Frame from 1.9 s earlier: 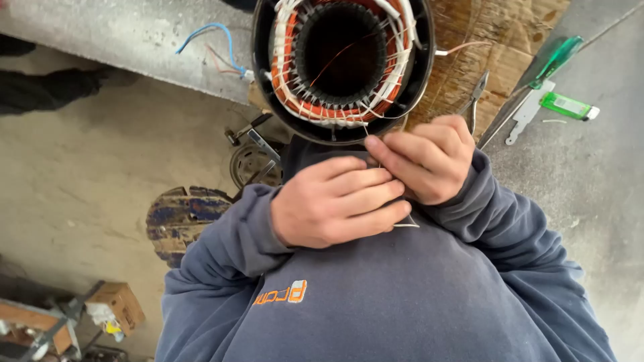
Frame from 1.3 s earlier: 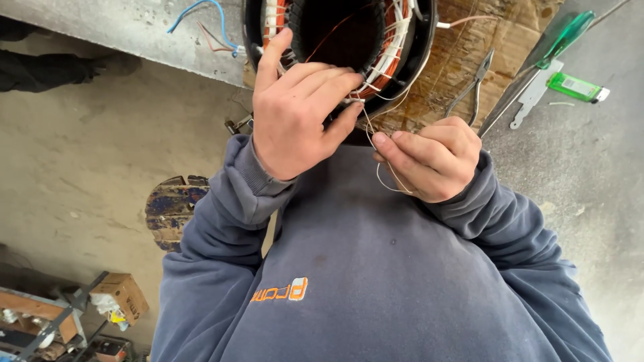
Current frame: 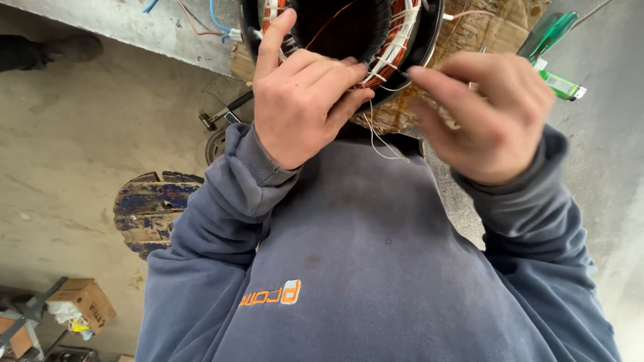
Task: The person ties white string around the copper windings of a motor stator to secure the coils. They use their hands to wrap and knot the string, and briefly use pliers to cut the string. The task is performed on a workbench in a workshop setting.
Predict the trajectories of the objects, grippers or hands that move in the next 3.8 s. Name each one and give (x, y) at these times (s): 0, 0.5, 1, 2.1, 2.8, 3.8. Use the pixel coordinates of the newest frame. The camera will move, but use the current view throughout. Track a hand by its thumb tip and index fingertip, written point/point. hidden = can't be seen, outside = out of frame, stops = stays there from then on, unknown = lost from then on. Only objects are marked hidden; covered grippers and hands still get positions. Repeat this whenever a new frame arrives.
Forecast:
white lacing string: (374, 126) (367, 118) (383, 104) (461, 193) (421, 112) (433, 83)
right hand: (424, 91)/(418, 73) (396, 81)/(379, 67) (386, 102)/(405, 59) (564, 317)/(569, 301) (462, 163)/(449, 121) (504, 95)/(452, 111)

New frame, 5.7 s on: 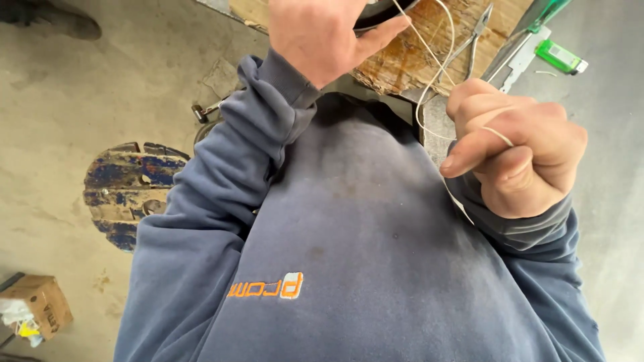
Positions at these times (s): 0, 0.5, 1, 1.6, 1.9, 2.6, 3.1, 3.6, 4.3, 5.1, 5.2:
white lacing string: (435, 85) (434, 83) (440, 104) (439, 94) (436, 100) (457, 101) (407, 77) (406, 84) (417, 74) (493, 158) (458, 153)
right hand: (523, 165)/(457, 163) (504, 212)/(448, 190) (533, 247)/(465, 220) (544, 260)/(483, 233) (503, 241)/(468, 233) (581, 215)/(566, 165) (403, 48)/(413, 6) (417, 26)/(432, 22) (407, 50)/(406, 24) outside/(610, 268) (629, 299)/(616, 297)

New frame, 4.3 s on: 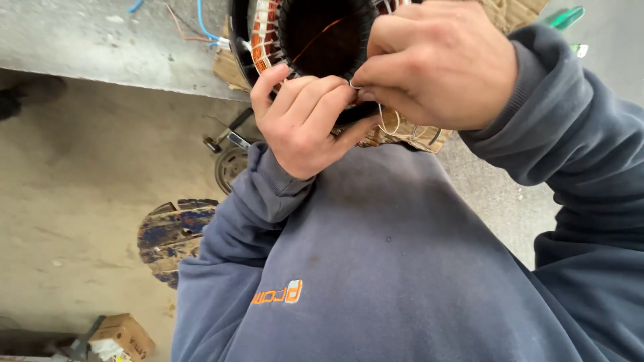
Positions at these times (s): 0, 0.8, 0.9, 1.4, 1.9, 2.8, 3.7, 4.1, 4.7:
white lacing string: (384, 113) (481, 163) (456, 162) (454, 132) (403, 87) (342, 119) (356, 127) (374, 139) (373, 148)
motor stator with copper windings: (322, 35) (321, 49) (322, 45) (320, 42) (314, 43) (314, 39) (316, 34) (308, 42) (321, 48)
left hand: (372, 108)/(347, 87) (371, 117)/(341, 99) (370, 117)/(342, 100) (362, 116)/(339, 94) (357, 115)/(336, 91) (360, 115)/(339, 92) (377, 107)/(340, 84) (375, 115)/(343, 99) (370, 136)/(360, 92)
right hand: (372, 96)/(365, 79) outside/(618, 249) outside/(643, 277) (582, 115)/(552, 104) (418, 102)/(431, 89) (370, 138)/(388, 157) (392, 210)/(392, 205) (383, 225)/(394, 214) (413, 241)/(421, 222)

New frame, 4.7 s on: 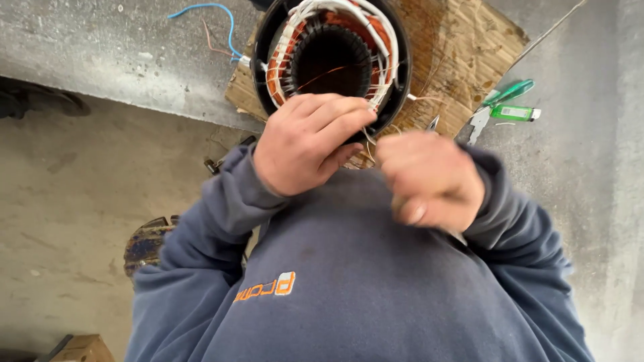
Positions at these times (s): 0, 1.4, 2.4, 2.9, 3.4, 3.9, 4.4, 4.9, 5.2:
white lacing string: (372, 143) (413, 109) (430, 112) (443, 129) (368, 112) (364, 125) (366, 145) (362, 138) (363, 149)
motor stator with copper windings: (332, 64) (334, 81) (326, 81) (332, 67) (327, 40) (311, 53) (319, 44) (308, 35) (303, 35)
left hand: (366, 143)/(362, 103) (403, 135)/(373, 143) (419, 135)/(404, 142) (431, 165)/(407, 161) (395, 164)/(399, 155) (344, 123)/(311, 83) (330, 132)/(318, 86) (330, 120)/(329, 90) (324, 119)/(324, 90)
right hand: (402, 220)/(407, 214) (373, 86)/(351, 20) (355, 88)/(346, 39) (363, 124)/(350, 112) (384, 146)/(378, 132) (434, 194)/(425, 200) (386, 221)/(411, 215) (368, 219)/(400, 208) (388, 228)/(385, 207)

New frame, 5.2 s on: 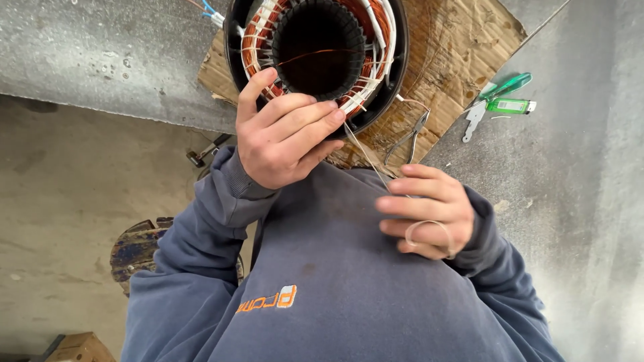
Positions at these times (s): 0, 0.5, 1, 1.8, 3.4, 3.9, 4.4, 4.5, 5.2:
white lacing string: (377, 171) (382, 150) (372, 155) (343, 146) (442, 197) (421, 175) (380, 131) (367, 140) (330, 146)
motor stator with copper windings: (317, 47) (318, 50) (325, 54) (308, 60) (319, 70) (318, 63) (320, 53) (322, 55) (310, 50)
left hand: (338, 137)/(340, 110) (338, 138)/(343, 114) (334, 143)/(341, 118) (329, 145)/(330, 122) (330, 146)/(335, 124) (329, 145)/(336, 123) (325, 140)/(332, 118) (328, 141)/(332, 120) (346, 122)/(320, 103)
right hand: (400, 248)/(395, 225) (473, 189)/(467, 184) (364, 122)/(377, 114) (348, 157)/(357, 142) (541, 335)/(544, 335) unknown

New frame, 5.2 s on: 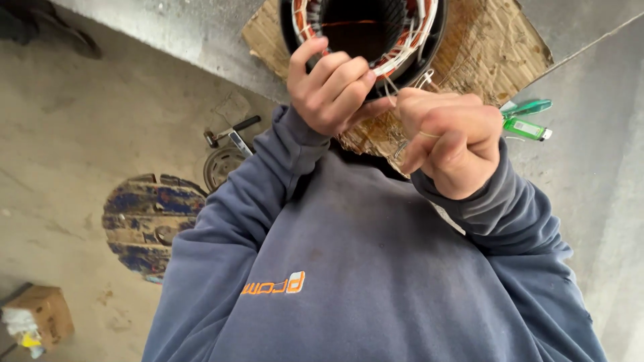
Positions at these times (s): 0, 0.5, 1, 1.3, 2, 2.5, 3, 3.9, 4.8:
white lacing string: (394, 96) (393, 108) (396, 113) (401, 104) (413, 119) (430, 129) (423, 130) (415, 119) (422, 127)
motor stator with copper windings: (362, 20) (370, 29) (389, 33) (397, 32) (378, 11) (396, 35) (396, 23) stops
left hand: (390, 95)/(368, 72) (396, 98)/(374, 54) (396, 91)/(372, 52) (388, 88)/(373, 47) (387, 96)/(392, 71) (393, 110)/(391, 70) (400, 116)/(388, 71) (407, 102)/(395, 55) (404, 103)/(409, 67)
right hand: (466, 140)/(421, 152) (430, 168)/(409, 173) (403, 190)/(399, 185) (403, 192)/(401, 185) (464, 218)/(440, 208) (462, 225)/(454, 211) (444, 222)/(464, 207) (433, 216)/(444, 197) (458, 238)/(446, 225)

